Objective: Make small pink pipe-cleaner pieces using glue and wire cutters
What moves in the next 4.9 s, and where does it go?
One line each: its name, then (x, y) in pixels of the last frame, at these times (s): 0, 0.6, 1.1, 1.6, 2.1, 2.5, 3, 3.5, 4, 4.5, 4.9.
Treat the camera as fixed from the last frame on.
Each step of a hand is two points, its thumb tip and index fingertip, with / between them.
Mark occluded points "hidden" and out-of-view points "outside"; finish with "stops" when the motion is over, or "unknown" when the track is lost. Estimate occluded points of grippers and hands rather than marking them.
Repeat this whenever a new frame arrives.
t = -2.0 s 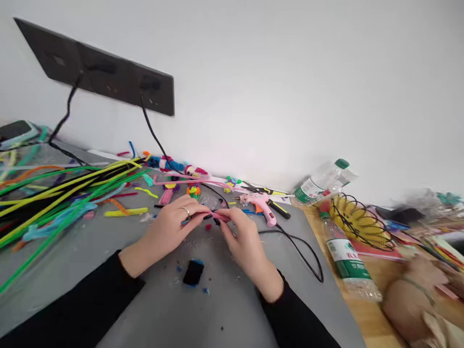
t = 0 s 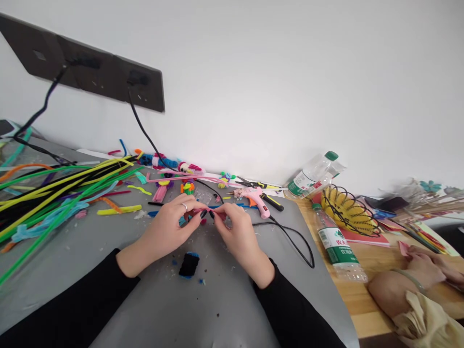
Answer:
folded pink pipe cleaner: (208, 209) (218, 206) (215, 207) (210, 210) (209, 214) (209, 213) (211, 210) (211, 210) (211, 211) (217, 217) (213, 223)
left hand: (198, 210)/(207, 210) (213, 222)/(223, 207) (209, 211)/(215, 203) (207, 214)/(211, 205) (202, 212)/(208, 200) (206, 212)/(208, 202) (205, 215)/(208, 201) (207, 217)/(211, 204) (208, 220)/(212, 204) (206, 221)/(220, 220) (206, 220)/(215, 224)

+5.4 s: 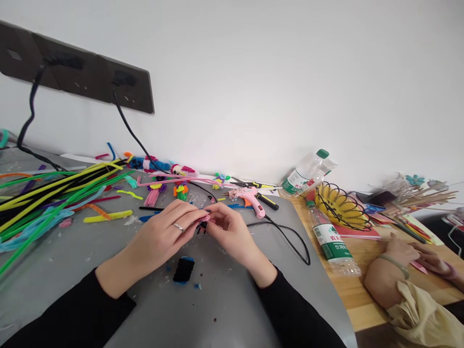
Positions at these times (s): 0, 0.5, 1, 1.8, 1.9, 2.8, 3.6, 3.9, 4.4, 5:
folded pink pipe cleaner: (204, 221) (202, 220) (198, 215) (190, 226) stops
pink hot glue gun: (249, 197) (249, 197) (245, 196) (245, 185) (239, 188) (216, 205) (213, 205) (213, 206) (215, 205) (217, 204)
left hand: (194, 219)/(212, 217) (197, 222)/(208, 218) (187, 211)/(189, 215) (186, 221)/(184, 225) (187, 221)/(182, 224) (183, 219)/(182, 221) stops
right hand: (203, 223)/(201, 216) (207, 220)/(202, 212) (248, 196)/(247, 193) (248, 197)/(248, 193) (236, 202)/(242, 198) (224, 217)/(223, 205) (224, 216)/(222, 207) (226, 216)/(222, 206) (227, 215)/(223, 207) (231, 213)/(226, 204)

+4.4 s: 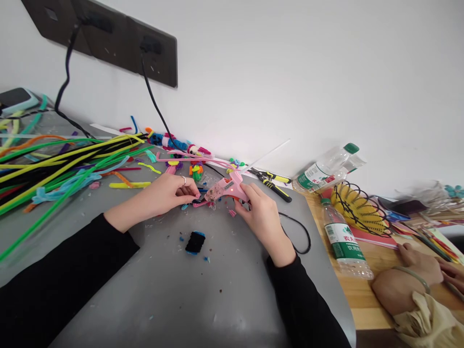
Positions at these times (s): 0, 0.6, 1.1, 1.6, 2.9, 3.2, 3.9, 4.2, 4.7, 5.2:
folded pink pipe cleaner: (201, 204) (202, 203) (203, 202) (203, 203) (210, 195) (216, 193) (216, 197) stops
pink hot glue gun: (228, 188) (231, 187) (234, 184) (237, 183) (251, 187) (260, 189) stops
left hand: (196, 197)/(197, 199) (196, 197)/(196, 199) (198, 198)/(197, 199) (197, 197)/(196, 199) (204, 192)/(204, 195) (205, 193)/(209, 195) (211, 198)/(213, 203) (210, 196)/(208, 202) (212, 198)/(208, 203) (213, 196)/(208, 196)
right hand: (239, 199)/(235, 191) (243, 198)/(239, 188) (246, 196)/(241, 188) (248, 195)/(243, 186) (253, 187)/(256, 180) (214, 207)/(220, 191) (209, 211)/(217, 194) (209, 210)/(215, 195) (213, 208)/(211, 194) (217, 206)/(208, 195)

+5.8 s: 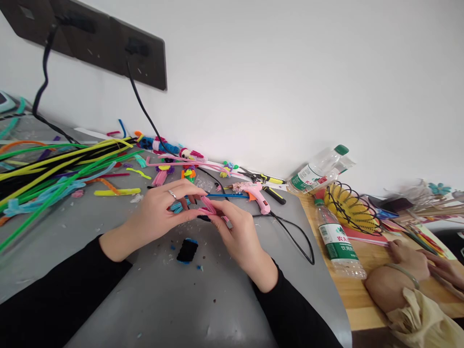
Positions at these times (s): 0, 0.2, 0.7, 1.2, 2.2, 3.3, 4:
left hand: (203, 206)/(206, 196) (204, 208)/(207, 201) (205, 207)/(204, 206) (203, 205)/(205, 206) (204, 209)/(206, 210) (204, 207)/(204, 213) (202, 208)/(205, 207)
right hand: (209, 213)/(201, 203) (211, 213)/(201, 204) (211, 213)/(203, 209) (210, 213)/(204, 212) (209, 214)/(203, 214) (210, 216)/(206, 216) (214, 212)/(209, 214)

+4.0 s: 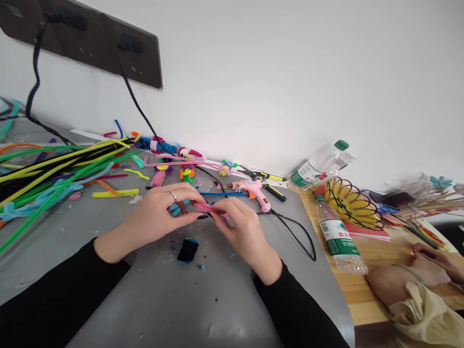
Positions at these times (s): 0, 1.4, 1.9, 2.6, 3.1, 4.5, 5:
folded pink pipe cleaner: (204, 207) (203, 209) (203, 209) (204, 210) (203, 208) (197, 191) (192, 186)
left hand: (201, 207)/(204, 206) (201, 207)/(205, 210) (204, 211)/(205, 208) (199, 207)/(206, 209) (199, 205)/(204, 208) (206, 196)/(206, 197) (195, 191)/(195, 193)
right hand: (213, 211)/(208, 213) (213, 213)/(206, 213) (212, 214)/(207, 214) (213, 213)/(207, 215) (213, 212)/(207, 213) (215, 205)/(212, 200) (279, 182)/(275, 173)

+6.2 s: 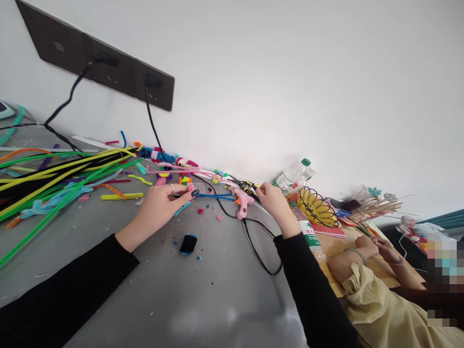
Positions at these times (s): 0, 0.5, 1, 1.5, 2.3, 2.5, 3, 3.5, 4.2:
black and yellow wire cutters: (248, 188) (260, 182) (278, 173) (248, 170) (215, 191) (214, 193) (215, 191) (218, 188) (217, 192)
left hand: (193, 193)/(193, 193) (192, 193)/(192, 193) (195, 194)/(195, 194) (193, 192)/(195, 195) (182, 185)/(188, 190) (184, 186)/(188, 193) (187, 187)/(190, 195) (187, 184)/(189, 194) (181, 184)/(188, 186)

